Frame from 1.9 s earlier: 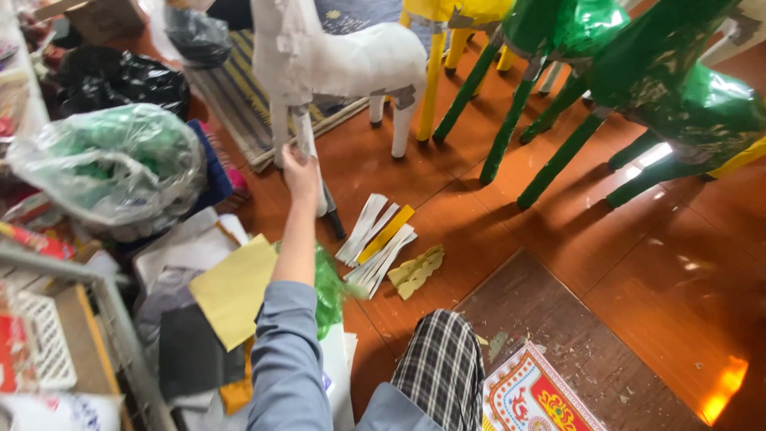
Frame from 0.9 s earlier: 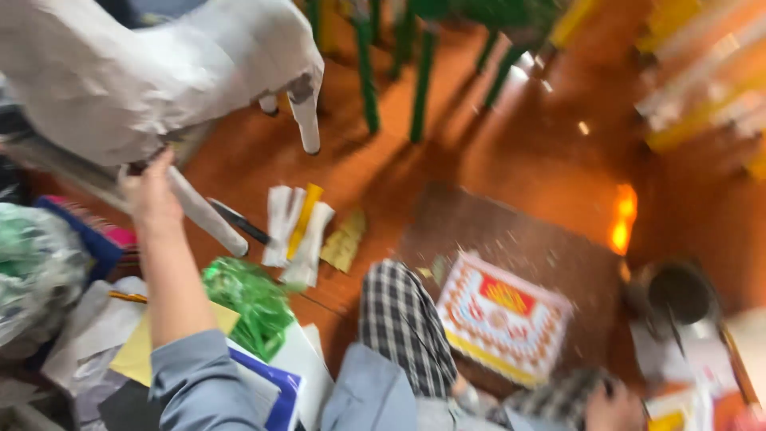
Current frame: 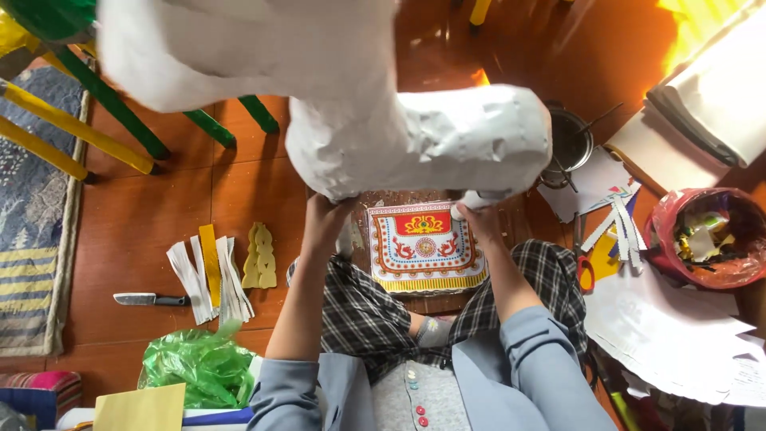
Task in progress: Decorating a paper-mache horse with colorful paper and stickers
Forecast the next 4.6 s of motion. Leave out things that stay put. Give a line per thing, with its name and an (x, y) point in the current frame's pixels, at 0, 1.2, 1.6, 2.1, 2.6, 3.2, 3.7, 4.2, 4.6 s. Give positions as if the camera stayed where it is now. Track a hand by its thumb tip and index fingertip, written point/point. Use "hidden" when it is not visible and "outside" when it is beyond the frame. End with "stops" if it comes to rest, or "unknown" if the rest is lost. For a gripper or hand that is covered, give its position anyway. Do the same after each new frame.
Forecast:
white paper-mache horse: (377, 138) (374, 134) (374, 134) (398, 128) (403, 128) (399, 131) (392, 129) (380, 125) (389, 127)
thin dark glue brush: (565, 175) (554, 153) (528, 178) (553, 86) (355, 112) (353, 117) (425, 193) (533, 189) (415, 209)
left hand: (359, 198)/(358, 188) (333, 277)/(331, 268) (334, 273)/(335, 266) (359, 251)/(332, 227) (353, 245)/(340, 239) (354, 241)/(342, 236) (359, 241)/(347, 233) stops
right hand: (451, 201)/(461, 207) (564, 177)/(558, 166) (525, 194)/(522, 190) (544, 165)/(538, 152) (398, 185)/(393, 158) (404, 164)/(399, 156) (442, 226)/(433, 221) (524, 216)/(524, 210) (404, 218)/(407, 216)

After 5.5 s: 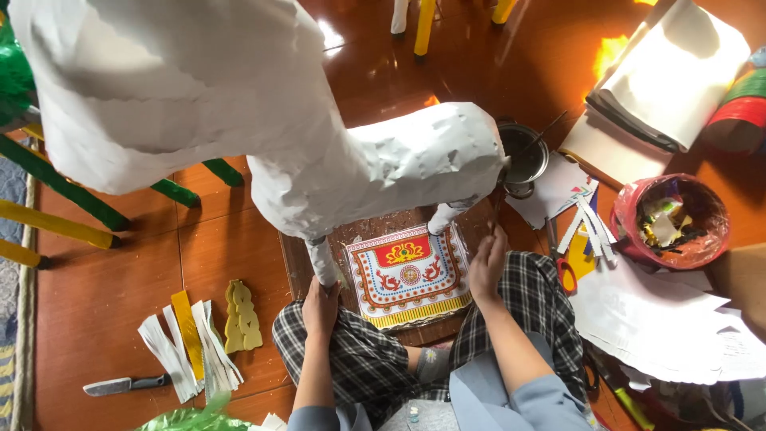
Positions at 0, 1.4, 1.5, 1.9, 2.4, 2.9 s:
thin dark glue brush: (493, 213) (506, 190) (526, 187) (428, 265) (425, 305) (440, 299)
left hand: (339, 282)/(326, 280) (346, 311)/(345, 305) (361, 310)/(359, 305) (386, 316)/(383, 304) (397, 331)/(384, 306) (395, 331)/(384, 306)
right hand: (493, 238)/(490, 222) (511, 213)/(503, 211) (532, 225)/(520, 223) (455, 281)/(448, 271) (454, 307)/(444, 305) (456, 316)/(449, 312)

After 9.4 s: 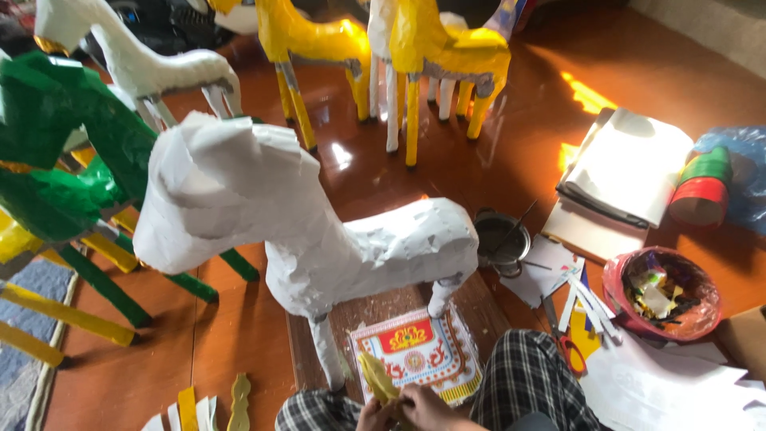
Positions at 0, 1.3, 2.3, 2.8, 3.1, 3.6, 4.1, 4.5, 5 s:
scalloped gold paper cutout: (378, 378) (410, 400) (418, 377) (423, 380) (421, 381) (420, 368) (414, 366) (417, 359) (417, 359)
left hand: (394, 396)/(395, 391) (397, 379)/(384, 378) (398, 349)/(400, 353) (418, 358)/(413, 336) (419, 357)/(414, 334) (423, 353)/(415, 328) (405, 395)/(413, 372) (398, 406)/(399, 401) (375, 394)/(363, 369)
right hand: (399, 409)/(399, 410) (416, 407)/(408, 389) (426, 383)/(427, 379) (424, 385)/(425, 380) (430, 387)/(432, 382) (419, 409)/(419, 391) (424, 402)/(419, 392) (429, 410)/(428, 401) (421, 401)/(413, 386)

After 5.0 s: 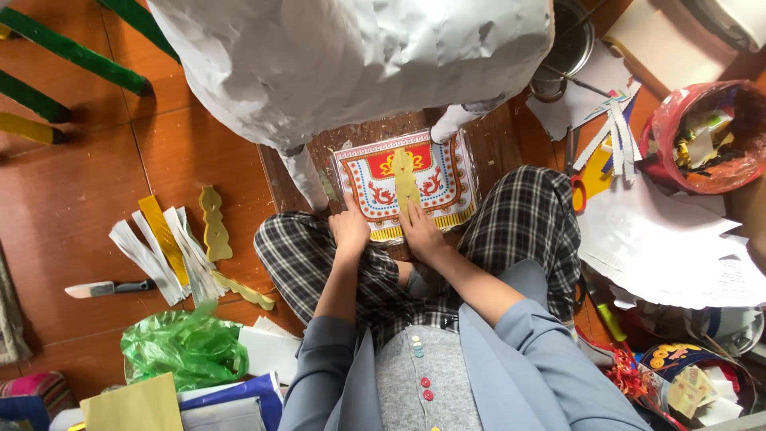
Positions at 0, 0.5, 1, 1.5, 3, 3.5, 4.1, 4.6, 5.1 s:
red and white patterned saddle paper: (405, 187) (405, 187) (414, 186) (416, 189) (416, 191) (415, 191) (407, 190) (402, 224) (396, 232)
scalloped gold paper cutout: (405, 182) (405, 182) (412, 185) (412, 181) (413, 183) (410, 180) (410, 183) (403, 219) (396, 223)
left hand: (359, 219)/(346, 193) (378, 214)/(377, 202) (365, 192)/(377, 196) (360, 191)/(380, 194) (350, 195)/(358, 188) (350, 192)/(364, 188) (379, 203)/(373, 189) (365, 253)/(360, 229) (325, 267)/(329, 243)
right hand: (406, 227)/(399, 212) (379, 240)/(377, 220) (383, 232)/(397, 234) (393, 221)/(409, 230) (396, 231)/(382, 223) (392, 227)/(385, 213) (437, 126)/(467, 105) (445, 122)/(456, 122) (464, 170)/(454, 164)

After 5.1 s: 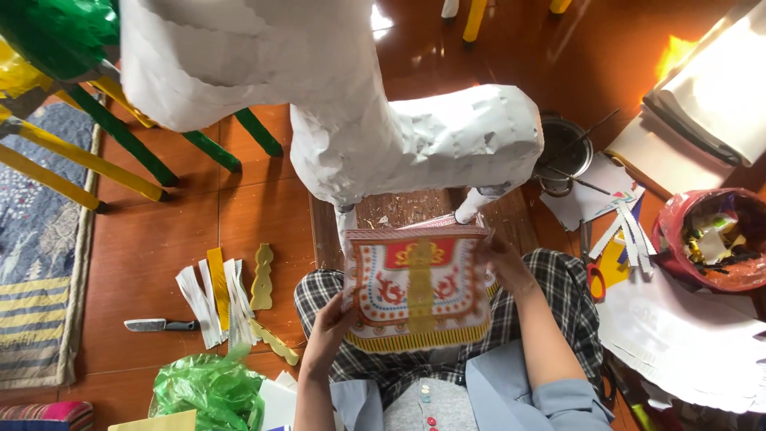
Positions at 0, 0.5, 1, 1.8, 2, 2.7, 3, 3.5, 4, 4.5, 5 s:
red and white patterned saddle paper: (419, 290) (439, 259) (447, 224) (454, 199) (451, 197) (449, 200) (450, 201) (452, 191) (449, 196) (447, 197) (442, 194)
scalloped gold paper cutout: (420, 290) (439, 259) (447, 226) (454, 205) (452, 201) (450, 204) (450, 204) (449, 200) (447, 201) (445, 202) (440, 199)
left hand: (356, 309)/(362, 291) (367, 235)/(374, 234) (368, 202)/(369, 203) (367, 196)/(360, 196) (366, 195)/(360, 197) (362, 195)/(355, 195) (368, 191)/(367, 195) (478, 133)/(454, 108) (477, 140)/(447, 119) stops
right hand: (481, 244)/(473, 239) (505, 221)/(507, 212) (529, 183)/(531, 189) (530, 160)/(534, 169) (528, 160)/(533, 168) (528, 158)/(532, 165) (526, 160)/(531, 167) (526, 158)/(533, 164) (525, 158)/(539, 160) (550, 150)/(549, 144) (510, 166)/(520, 159)

